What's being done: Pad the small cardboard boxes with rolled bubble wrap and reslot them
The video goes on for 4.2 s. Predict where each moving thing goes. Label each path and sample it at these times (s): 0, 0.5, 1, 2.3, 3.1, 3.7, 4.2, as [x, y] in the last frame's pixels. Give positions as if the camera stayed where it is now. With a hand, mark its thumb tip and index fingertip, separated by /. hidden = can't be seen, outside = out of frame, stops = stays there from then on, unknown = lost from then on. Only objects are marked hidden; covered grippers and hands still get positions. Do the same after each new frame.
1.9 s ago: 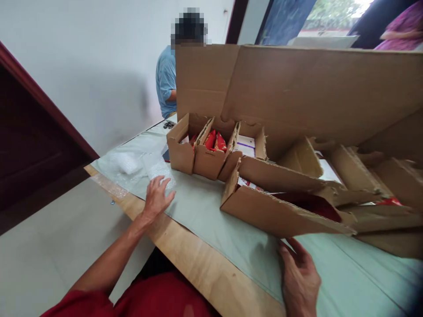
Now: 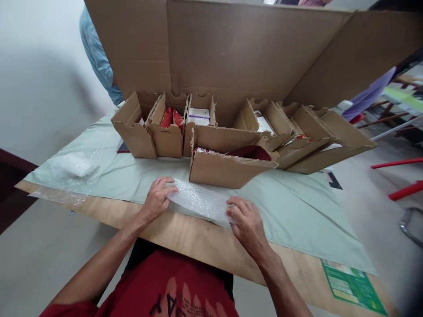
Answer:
clear bubble wrap sheet: [200, 201] [201, 205] [205, 222] [207, 212] [208, 209] [208, 217] [204, 217]
left hand: [166, 195]/[177, 193] [180, 206]/[183, 202] [183, 213]/[186, 204] [199, 228]/[204, 207] [176, 227]/[184, 219] [176, 208]/[174, 200] [176, 191]/[178, 183]
right hand: [236, 216]/[227, 217] [220, 219]/[215, 215] [228, 215]/[225, 221] [215, 219]/[216, 201] [236, 232]/[232, 227] [233, 218]/[238, 207] [223, 233]/[226, 212]

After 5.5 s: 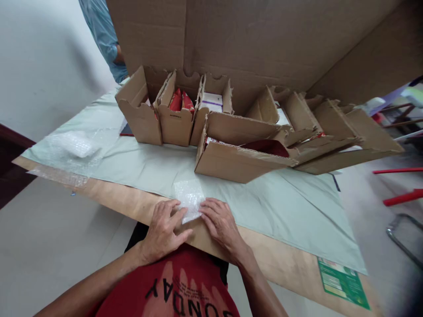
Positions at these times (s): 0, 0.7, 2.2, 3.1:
clear bubble wrap sheet: [190, 199] [190, 197] [229, 167] [256, 114]
left hand: [187, 224]/[187, 212] [175, 203]/[171, 190] [210, 164]/[222, 164] [219, 159]/[205, 135]
right hand: [202, 212]/[195, 212] [198, 201]/[194, 197] [243, 158]/[238, 162] [275, 171]/[280, 158]

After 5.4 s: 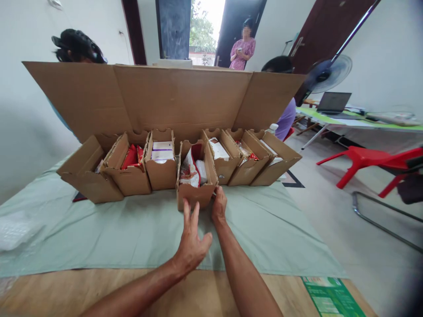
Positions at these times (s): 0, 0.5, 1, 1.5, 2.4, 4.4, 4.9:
small cardboard box with dark red pouch: [196, 176] [196, 160] [189, 153] stops
small cardboard box with white and purple packs: [162, 161] [162, 161] [162, 161] [155, 161] [200, 217] hidden hidden
clear bubble wrap sheet: [13, 233] [13, 233] [13, 233] [13, 233] [13, 233] [27, 220] [28, 196]
left hand: [205, 233]/[197, 203] [208, 196]/[200, 175] [181, 256]/[188, 236] [164, 230]/[165, 216] [160, 230]/[156, 205] [26, 236]/[21, 221] outside
right hand: [218, 185]/[211, 183] [216, 186]/[209, 184] [203, 186]/[200, 186] [172, 168]/[168, 168] [212, 253]/[217, 237] unknown

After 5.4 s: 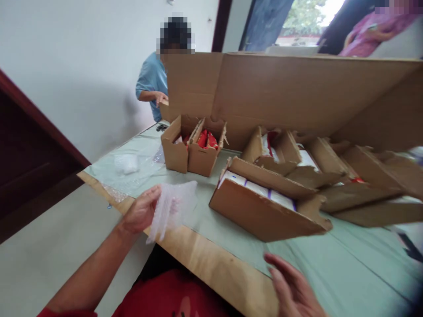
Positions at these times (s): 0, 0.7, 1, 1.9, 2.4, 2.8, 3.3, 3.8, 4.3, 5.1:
clear bubble wrap sheet: [173, 208] [244, 250] [253, 256] [225, 260] [219, 253] [221, 252] [232, 263] [228, 263] [228, 262] [231, 268]
left hand: [164, 190]/[167, 193] [218, 242]/[214, 227] [216, 230]/[209, 230] [192, 227]/[195, 221] [193, 234]/[196, 235] [196, 228]/[194, 225] [193, 252]/[195, 249] [194, 262]/[197, 270] [214, 256]/[221, 239] [189, 274]/[199, 241]
right hand: [268, 266]/[268, 253] [254, 260]/[251, 269] [282, 266]/[272, 276] [256, 280]/[248, 273] [244, 274]/[237, 274] [246, 272]/[240, 274] [265, 251]/[261, 252] [260, 253]/[256, 241] [229, 263]/[228, 240] outside/[283, 300]

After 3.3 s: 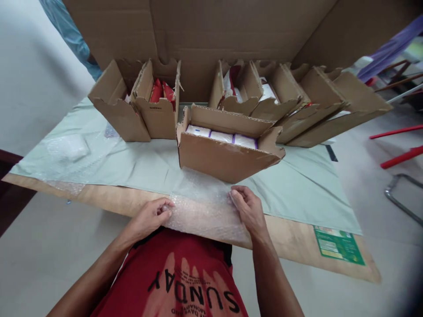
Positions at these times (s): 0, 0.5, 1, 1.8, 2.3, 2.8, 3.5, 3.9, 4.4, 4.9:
clear bubble wrap sheet: [205, 210] [203, 211] [202, 210] [206, 214] [206, 204] [210, 195] [211, 193] [210, 195] [214, 197] [211, 216]
left hand: [170, 213]/[174, 209] [174, 219]/[178, 224] [191, 209]/[196, 193] [173, 229]/[176, 201] [171, 217]/[179, 211] [181, 189]/[179, 193] [197, 214]/[205, 200] [178, 186]/[177, 178] [182, 186]/[181, 178] [177, 198]/[185, 199]
right hand: [234, 190]/[232, 192] [231, 192]/[228, 184] [206, 209]/[203, 192] [254, 239]/[249, 220] [240, 229]/[233, 225] [235, 199]/[236, 203] [218, 210]/[213, 204] [238, 199]/[241, 190] [244, 207]/[247, 196] [235, 223]/[227, 220]

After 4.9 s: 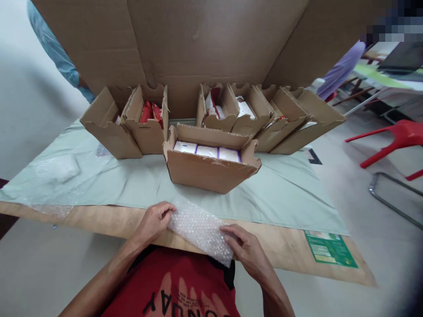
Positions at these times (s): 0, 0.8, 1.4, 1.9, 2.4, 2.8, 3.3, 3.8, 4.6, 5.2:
small cardboard box with white and purple packs: [209, 162] [209, 162] [209, 162] [209, 162] [210, 161] [212, 166] [223, 162] [187, 166] [179, 154] [188, 121]
clear bubble wrap sheet: [201, 229] [212, 139] [214, 145] stops
left hand: [168, 212]/[176, 213] [181, 136]/[183, 142] [179, 147]/[177, 154] [168, 134]/[170, 135] [183, 159]/[174, 138] [177, 173]/[171, 152] [173, 182]/[161, 150] [166, 196]/[139, 168] [191, 214]/[183, 190] [201, 168]/[201, 153]
right hand: [226, 234]/[219, 231] [243, 149]/[234, 147] [246, 153]/[240, 159] [262, 153]/[253, 152] [241, 167]/[245, 152] [240, 180]/[249, 161] [256, 181]/[270, 156] [236, 156]/[228, 140] [201, 153]/[198, 141] [207, 152]/[201, 150]

